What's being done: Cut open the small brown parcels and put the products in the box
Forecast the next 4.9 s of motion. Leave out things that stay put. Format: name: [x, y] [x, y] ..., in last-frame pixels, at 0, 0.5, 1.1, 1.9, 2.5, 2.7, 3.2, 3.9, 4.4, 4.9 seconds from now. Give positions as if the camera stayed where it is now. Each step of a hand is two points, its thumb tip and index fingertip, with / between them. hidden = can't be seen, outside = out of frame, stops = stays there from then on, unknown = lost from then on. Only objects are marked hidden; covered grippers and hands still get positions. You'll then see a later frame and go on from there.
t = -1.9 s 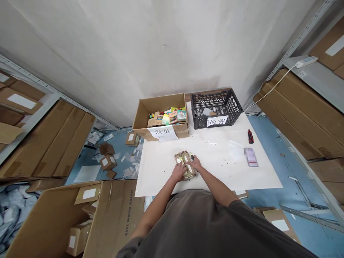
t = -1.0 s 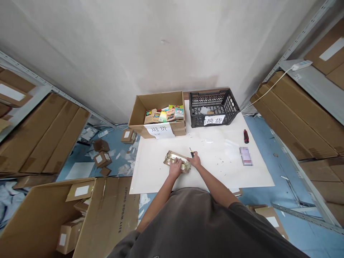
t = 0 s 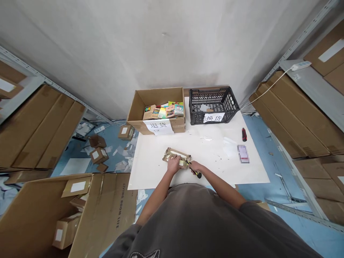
small brown taped parcel with crumpled edges: [177, 158] [176, 159] [177, 159] [176, 159] [176, 160] [176, 160] [177, 160] [176, 159] [172, 158] [159, 158]
black and yellow utility knife: [192, 165] [193, 174] [194, 176] [196, 173] [199, 165] [200, 162] [199, 157] [200, 167] [207, 169] [207, 169]
left hand: [181, 167]/[181, 158] [180, 168]/[182, 159] [180, 168]/[181, 156] [180, 162]/[180, 150] [180, 159]/[180, 153] [181, 159]/[180, 153] [180, 158]/[179, 154] [179, 158]/[177, 152] [171, 158]/[170, 152] [150, 158]/[153, 157]

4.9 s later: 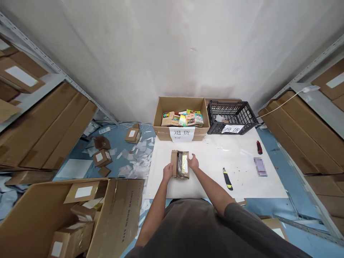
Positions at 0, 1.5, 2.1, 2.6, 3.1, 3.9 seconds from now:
small brown taped parcel with crumpled edges: [181, 165] [178, 165] [177, 168] [175, 167] [168, 164] [163, 165]
colorful flat product pack: [184, 165] [177, 164] [184, 169] [185, 167] [193, 161] [196, 168]
clear plastic wrapper: [183, 163] [175, 162] [183, 158] [183, 160] [186, 158] [193, 164]
left hand: [172, 164]/[174, 164] [172, 173]/[172, 163] [169, 171]/[171, 159] [172, 171]/[169, 159] [164, 169]/[162, 158] [184, 174]/[186, 172]
right hand: [187, 160]/[191, 154] [177, 173]/[179, 163] [189, 169]/[188, 162] [189, 170]/[188, 163] [197, 165]/[196, 160] [188, 173]/[188, 171]

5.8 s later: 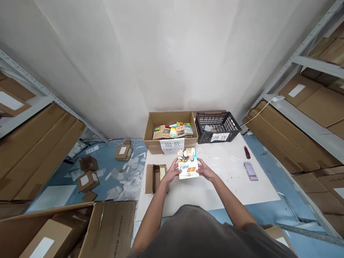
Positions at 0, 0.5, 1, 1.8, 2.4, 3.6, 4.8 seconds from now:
colorful flat product pack: [188, 163] [191, 152] [182, 153] [183, 151] [183, 154] [160, 130] [160, 130]
left hand: [182, 170]/[178, 157] [185, 165]/[182, 154] [177, 168]/[173, 150] [182, 163]/[174, 148] [182, 164]/[175, 150] [169, 145]/[168, 140] [192, 187]/[194, 185]
right hand: [196, 171]/[195, 159] [195, 168]/[197, 150] [191, 165]/[191, 151] [195, 162]/[197, 147] [198, 159]/[194, 148] [184, 147]/[185, 141] [192, 186]/[191, 182]

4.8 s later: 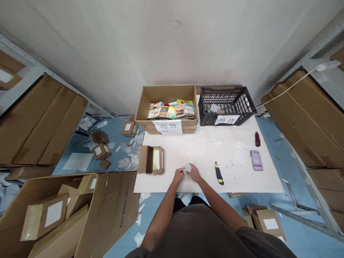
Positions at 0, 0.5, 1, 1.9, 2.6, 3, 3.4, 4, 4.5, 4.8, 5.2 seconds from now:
small brown taped parcel with crumpled edges: [152, 160] [151, 164] [156, 161] [162, 152] [300, 195] [310, 225] [297, 243] hidden hidden hidden hidden
clear plastic wrapper: [187, 171] [149, 154] [154, 159] [160, 152] [289, 189] hidden hidden hidden hidden hidden hidden
left hand: [185, 171]/[188, 170] [148, 173]/[148, 165] [151, 175]/[152, 168] [157, 171]/[160, 169] [272, 199]/[274, 198] [284, 208]/[296, 202] [253, 186]/[257, 177] [141, 224]/[134, 212] outside [82, 230]/[62, 230] [102, 194]/[86, 194]
right hand: [186, 171]/[186, 166] [146, 152]/[150, 148] [142, 168]/[144, 162] [166, 169]/[163, 168] [286, 213]/[283, 204] [305, 234]/[313, 224] [290, 199]/[292, 188] [168, 204]/[159, 193] [90, 233]/[63, 235] [91, 202]/[69, 201] [105, 185]/[88, 188]

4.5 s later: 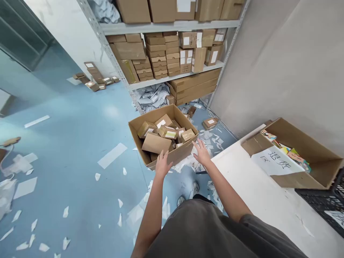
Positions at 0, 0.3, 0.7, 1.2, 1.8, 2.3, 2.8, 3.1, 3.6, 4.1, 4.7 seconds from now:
small brown parcel with shiny tape: [188, 135] [188, 135] [186, 134] [182, 132] [195, 127] [255, 175] [269, 183] [270, 185] [258, 184] [270, 182] [273, 186]
left hand: [171, 162]/[168, 151] [180, 146]/[176, 136] [187, 140]/[182, 130] [182, 137]/[180, 127] [190, 134]/[192, 120] [246, 177]/[260, 167] [262, 182]/[261, 171] [264, 192]/[268, 181] [244, 190]/[256, 185] [269, 182]/[270, 173] [270, 178]/[271, 170]
right hand: [195, 154]/[192, 141] [194, 139]/[191, 128] [192, 137]/[186, 129] [188, 134]/[182, 127] [200, 135]/[196, 122] [255, 186]/[263, 172] [264, 186]/[280, 185] [264, 197]/[282, 197] [250, 197]/[258, 190] [280, 187]/[283, 182] [283, 193]/[293, 190]

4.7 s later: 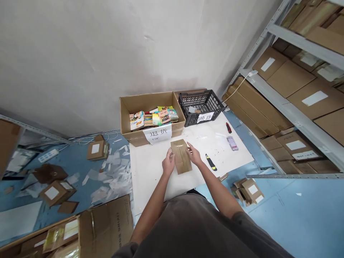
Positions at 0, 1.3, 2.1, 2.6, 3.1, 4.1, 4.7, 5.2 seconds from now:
black and yellow utility knife: [211, 163] [211, 163] [211, 163] [208, 159] [189, 148] hidden [201, 154] [194, 152]
small brown parcel with shiny tape: [181, 156] [183, 154] [182, 156] [182, 158] [186, 157] [183, 159] [186, 159] [184, 163]
left hand: [175, 155]/[170, 148] [185, 163]/[174, 155] [181, 166]/[171, 151] [182, 167]/[172, 150] [185, 168]/[175, 152] [186, 167]/[176, 154] [189, 167]/[179, 154] [190, 172]/[190, 164]
right hand: [187, 151]/[186, 142] [191, 159]/[187, 149] [187, 158]/[184, 151] [211, 165]/[209, 158] [192, 152]/[189, 144] [186, 170]/[184, 160] [199, 161]/[201, 152] [191, 160]/[193, 151]

